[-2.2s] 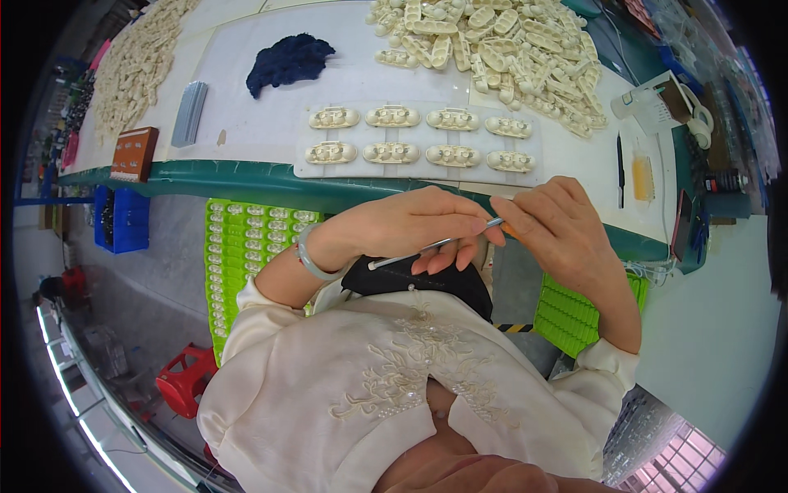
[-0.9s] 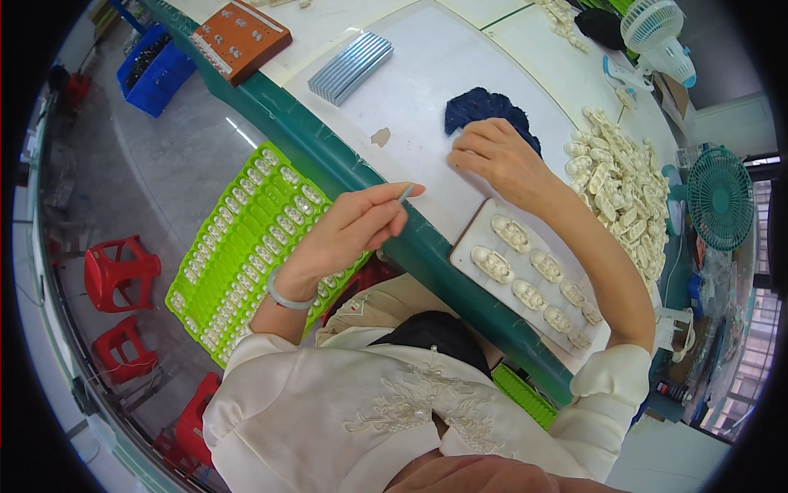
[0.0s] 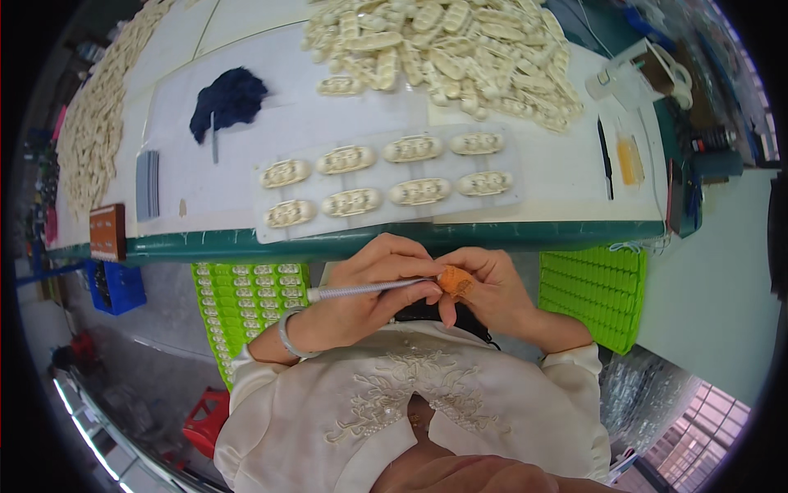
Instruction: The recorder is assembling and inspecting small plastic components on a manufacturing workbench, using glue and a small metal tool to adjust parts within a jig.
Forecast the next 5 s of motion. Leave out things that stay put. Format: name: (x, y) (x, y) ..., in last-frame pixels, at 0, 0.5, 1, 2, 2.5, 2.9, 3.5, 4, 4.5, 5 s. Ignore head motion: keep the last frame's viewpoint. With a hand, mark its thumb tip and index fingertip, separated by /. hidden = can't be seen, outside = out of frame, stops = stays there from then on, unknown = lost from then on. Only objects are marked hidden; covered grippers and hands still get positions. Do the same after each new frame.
long clear tube of small metal parts: (373, 287) (443, 84) (464, 91) hidden hidden (462, 118) (460, 122) (472, 125) (434, 117) (395, 111)
left hand: (427, 300)/(438, 263) (473, 130)/(471, 119) (487, 126)/(476, 113) (475, 115)/(472, 101) (466, 120)/(463, 106) (471, 130)/(468, 119) (465, 137)/(465, 127) (480, 142)/(481, 131) (454, 130)/(456, 119) (414, 138)/(407, 132)
right hand: (445, 276)/(426, 276) (492, 155)/(484, 139) (504, 154)/(484, 143) (495, 135)/(488, 137) (484, 127)/(490, 138) (487, 127)/(494, 136) (479, 130)/(472, 134) (484, 130)/(480, 140) (475, 128)/(476, 138) (468, 134)/(479, 138)

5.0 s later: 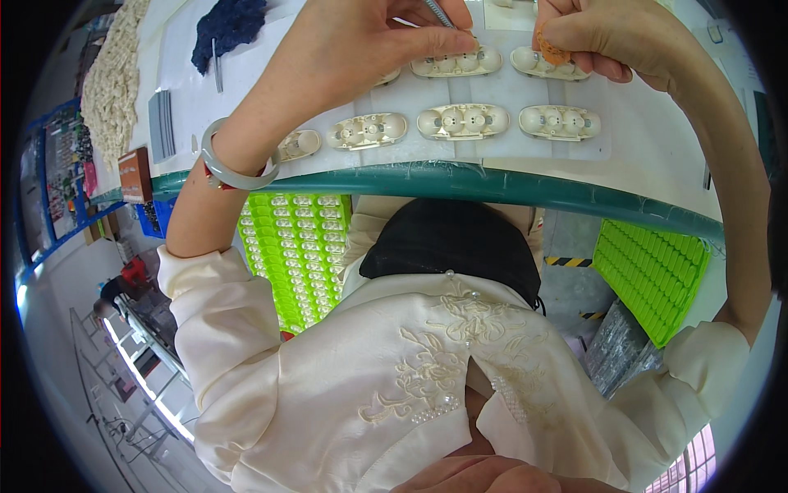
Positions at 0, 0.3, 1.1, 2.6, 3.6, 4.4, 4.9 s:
long clear tube of small metal parts: (432, 5) outside outside (397, 1) (417, 6) (421, 11) (412, 17)
left hand: (462, 43)/(451, 35) (468, 41)/(452, 37) (459, 44)/(457, 35) (447, 57)/(448, 43) (462, 49)/(456, 36) (463, 63)/(454, 46) (430, 29)/(420, 25)
right hand: (543, 47)/(559, 55) (544, 45)/(561, 58) (540, 49)/(554, 59) (484, 55)/(486, 61) (498, 46)/(487, 57) (484, 44)/(487, 59) (474, 46)/(495, 50)

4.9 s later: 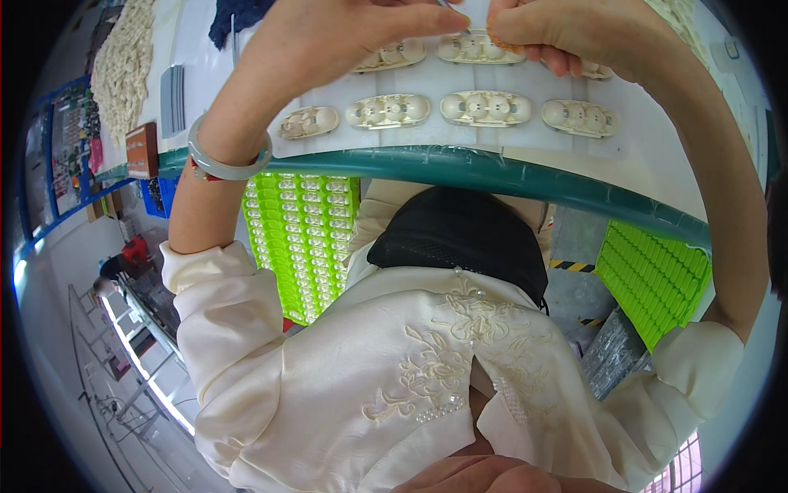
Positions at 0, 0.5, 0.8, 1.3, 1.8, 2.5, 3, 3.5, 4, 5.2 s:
long clear tube of small metal parts: (442, 2) (443, 4) (436, 3) (423, 5) (431, 7) (343, 18) (356, 10) (343, 12) (356, 11) (336, 22)
left hand: (460, 15)/(449, 11) (460, 27)/(449, 20) (457, 35)/(445, 26) (448, 45)/(447, 31) (458, 43)/(456, 32) (377, 31)/(371, 27) (396, 45)/(383, 36) (387, 52)/(374, 41) (389, 48)/(379, 38) (369, 53)/(356, 43)

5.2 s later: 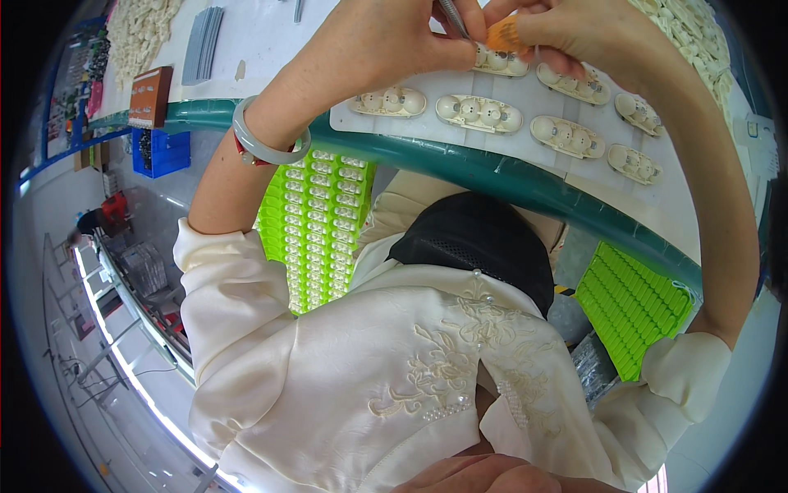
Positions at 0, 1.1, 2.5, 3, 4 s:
long clear tube of small metal parts: (448, 7) (364, 6) (373, 4) (363, 4) (337, 19)
left hand: (471, 49)/(462, 36) (405, 30)/(395, 24) (402, 45)/(390, 32) (398, 46)/(389, 31) (366, 33)/(354, 32)
right hand: (499, 36)/(494, 42) (483, 40)/(492, 50) (488, 42)/(491, 49) (429, 27)/(429, 32) (408, 28)/(436, 33)

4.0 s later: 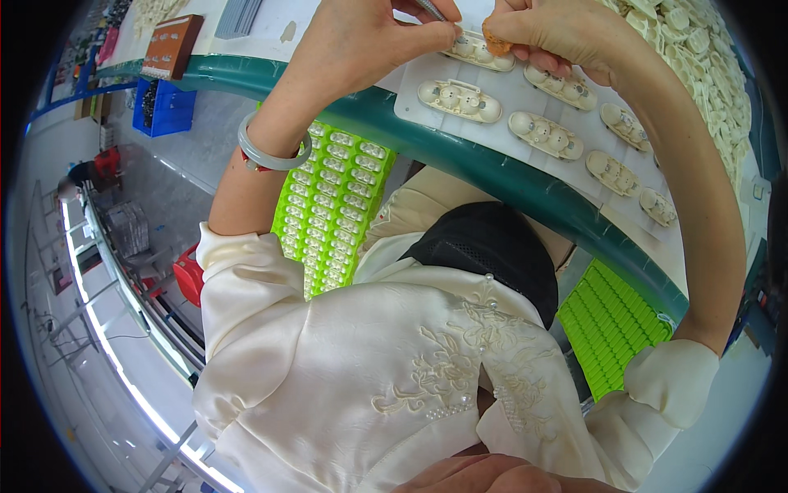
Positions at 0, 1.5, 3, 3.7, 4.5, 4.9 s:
long clear tube of small metal parts: (426, 5) (434, 2) outside (605, 24) (630, 59) (618, 57)
left hand: (453, 28)/(439, 23) (452, 39)/(446, 25) outside (612, 96)/(609, 85) (632, 112)/(630, 98) (620, 103)/(620, 87)
right hand: (493, 36)/(516, 48) (501, 33)/(499, 36) (480, 29)/(499, 37) (632, 143)/(635, 121) (627, 139)/(635, 127) (637, 129)/(636, 100)

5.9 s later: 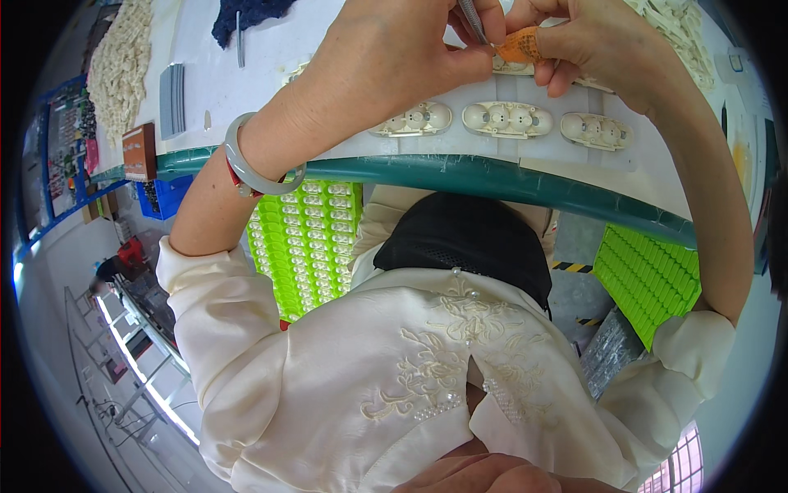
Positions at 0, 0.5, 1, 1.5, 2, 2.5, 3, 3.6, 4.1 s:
long clear tube of small metal parts: (467, 6) (370, 34) (263, 91) (333, 150) (350, 150) (361, 147) (496, 145) (496, 133) (507, 119)
left hand: (482, 52)/(481, 32) outside (361, 100)/(332, 60) (408, 165)/(392, 137) (417, 167)/(406, 141) (430, 164)/(417, 137) (543, 183)/(542, 156) (547, 174)/(544, 147) (559, 159)/(560, 132)
right hand: (510, 42)/(512, 51) (500, 39)/(505, 47) (469, 29)/(470, 33) (502, 46)/(500, 42) (500, 42)/(500, 43) (524, 37)/(504, 20) (730, 159)/(678, 130) (672, 152)/(654, 147) (644, 152)/(635, 137)

